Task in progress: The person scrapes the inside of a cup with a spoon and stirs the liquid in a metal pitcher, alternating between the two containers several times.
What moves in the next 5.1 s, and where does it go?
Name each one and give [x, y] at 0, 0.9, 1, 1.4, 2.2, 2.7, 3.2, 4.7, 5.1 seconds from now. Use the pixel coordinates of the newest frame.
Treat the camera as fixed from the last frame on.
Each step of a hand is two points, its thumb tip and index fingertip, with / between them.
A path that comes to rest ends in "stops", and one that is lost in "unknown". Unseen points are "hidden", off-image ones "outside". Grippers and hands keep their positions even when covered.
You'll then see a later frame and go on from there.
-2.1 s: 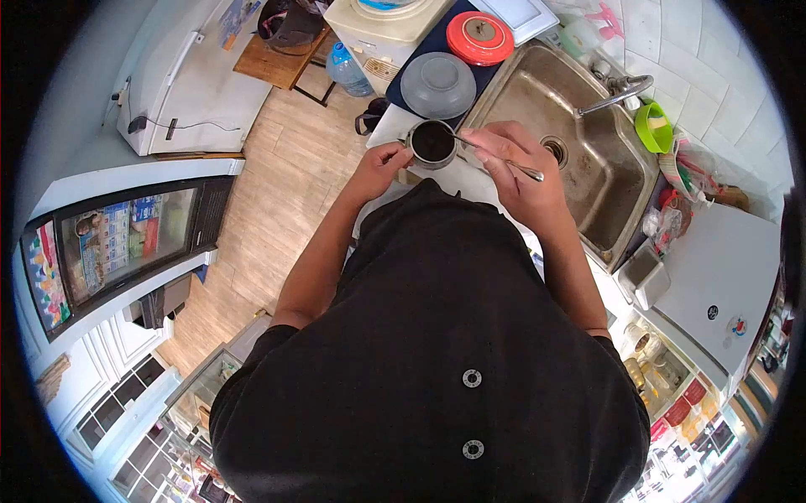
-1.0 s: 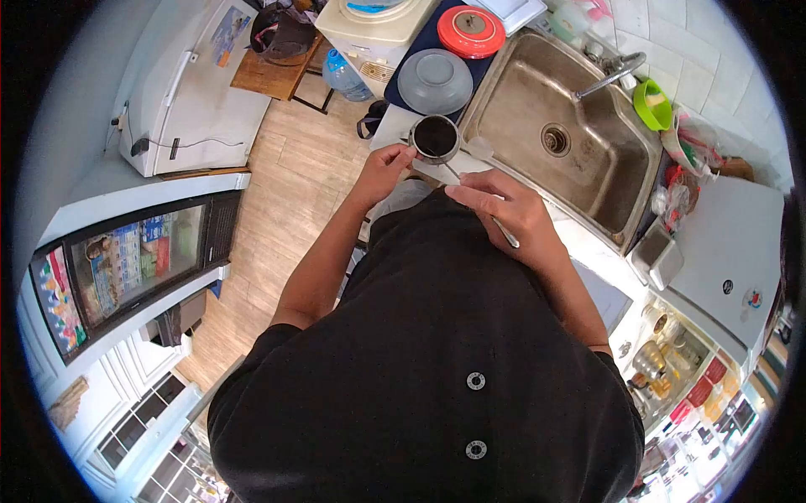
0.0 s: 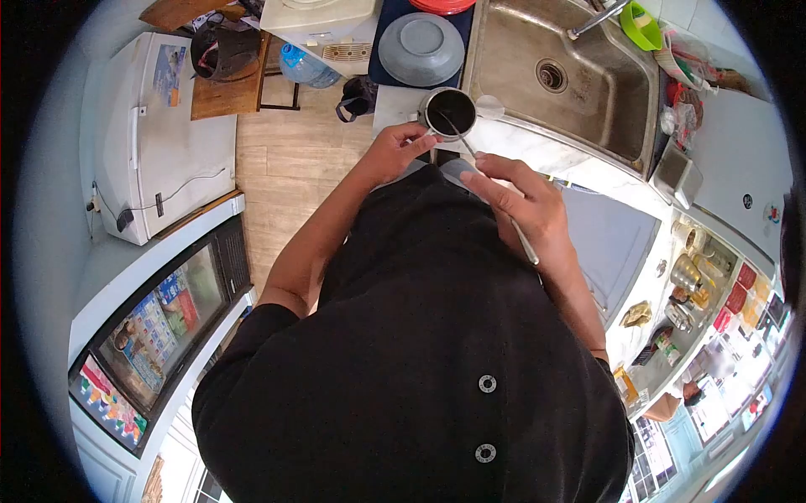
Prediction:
long metal bar spoon: [489, 180] [482, 184] [494, 178] [495, 178] [497, 109] [524, 108] [540, 108] [547, 128] [552, 118]
left hand: [434, 140]/[439, 141] [434, 146]/[438, 143] [434, 146]/[438, 143] [433, 144]/[438, 142] [419, 137]/[416, 135] [421, 133]/[416, 128] stops
right hand: [489, 202]/[467, 176] [481, 204]/[458, 173] [491, 197]/[472, 163] [489, 185]/[471, 154] [492, 119]/[462, 103] [520, 117]/[499, 112] [539, 118]/[517, 108] [543, 135]/[529, 132] [559, 125]/[548, 118]

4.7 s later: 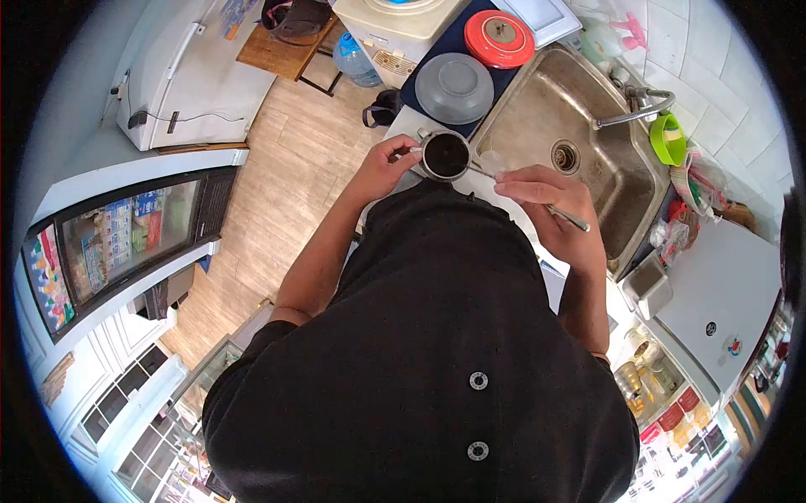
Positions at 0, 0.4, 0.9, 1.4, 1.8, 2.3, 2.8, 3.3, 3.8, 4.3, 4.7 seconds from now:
long metal bar spoon: [520, 191] [526, 183] [521, 176] [515, 177] [519, 185] [503, 191] [509, 191] [521, 190] [515, 186] [514, 208] [518, 175]
right hand: [516, 197]/[502, 188] [531, 192]/[521, 181] [521, 180]/[512, 170] [517, 182]/[504, 165] [519, 187]/[506, 171] [504, 200]/[490, 182] [506, 195]/[493, 178] [521, 192]/[515, 177] [514, 189]/[512, 175] [513, 208]/[505, 192] [518, 172]/[515, 154]

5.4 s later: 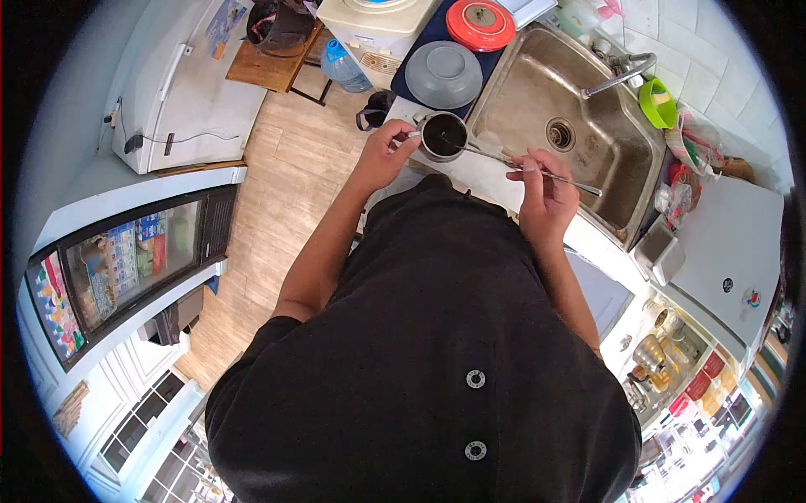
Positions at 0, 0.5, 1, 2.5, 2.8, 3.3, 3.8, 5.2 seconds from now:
long metal bar spoon: [519, 165] [522, 167] [536, 167] [540, 135] [539, 138] [534, 143] [518, 148] [471, 177]
right hand: [528, 163]/[527, 151] [541, 168]/[541, 155] [562, 166]/[563, 152] [566, 129]/[568, 113] [561, 133]/[562, 115] [555, 141]/[556, 123] [527, 148]/[531, 131] [464, 196]/[458, 162]

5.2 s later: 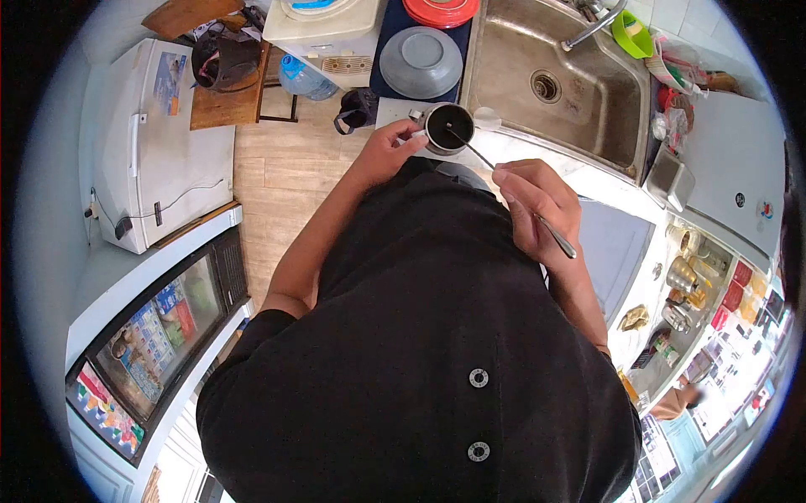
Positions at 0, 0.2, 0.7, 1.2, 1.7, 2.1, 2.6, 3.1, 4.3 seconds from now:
long metal bar spoon: [508, 181] [495, 184] [532, 182] [512, 167] [519, 125] [509, 151] [506, 155] [523, 141] [518, 147]
right hand: [502, 199]/[495, 173] [492, 206]/[480, 177] [532, 186]/[533, 169] [506, 172]/[500, 147] [507, 120]/[510, 111] [480, 145]/[483, 122] [490, 156]/[493, 137] [519, 137]/[524, 123] [508, 154]/[509, 132]

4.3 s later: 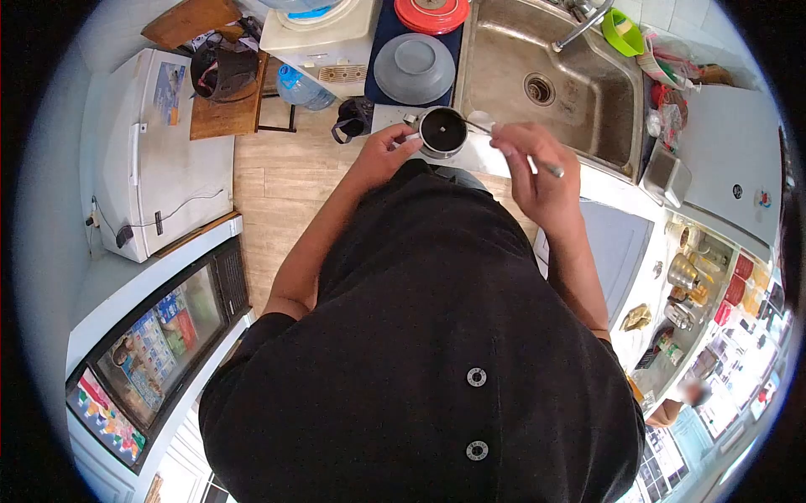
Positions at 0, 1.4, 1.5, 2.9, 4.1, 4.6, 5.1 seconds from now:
long metal bar spoon: [508, 143] [517, 114] [518, 130] [505, 145] [497, 151] [493, 159] [492, 161]
right hand: [498, 151]/[497, 129] [510, 113]/[516, 103] [514, 126]/[523, 117] [498, 144]/[500, 129] [491, 152]/[487, 134] [488, 161]/[485, 149] [487, 164]/[481, 150]

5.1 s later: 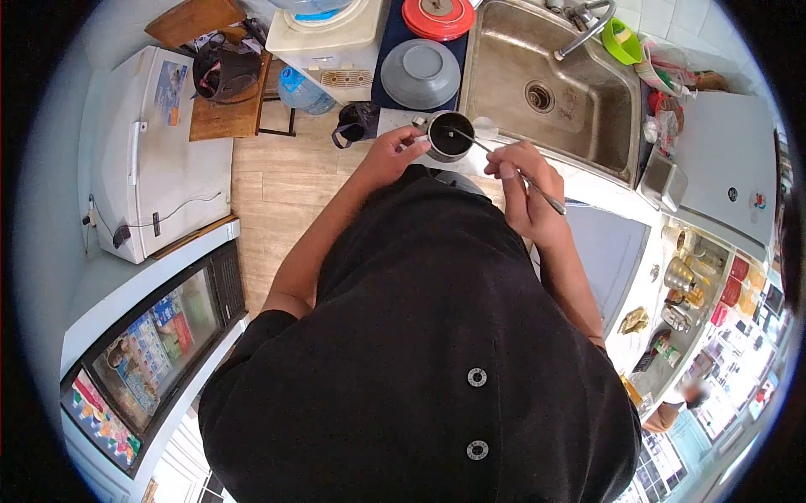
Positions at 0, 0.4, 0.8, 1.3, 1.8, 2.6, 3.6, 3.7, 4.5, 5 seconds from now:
long metal bar spoon: [505, 163] [519, 141] [505, 154] [510, 161] [513, 159] [504, 172] [512, 160] [510, 157] [542, 152] [542, 149]
right hand: [499, 167]/[495, 153] [517, 146]/[515, 131] [501, 157]/[499, 147] [506, 164]/[505, 150] [509, 161]/[509, 145] [500, 170]/[501, 155] [512, 160]/[509, 146] [506, 158]/[503, 148] [541, 156]/[543, 140] [546, 148]/[546, 129]

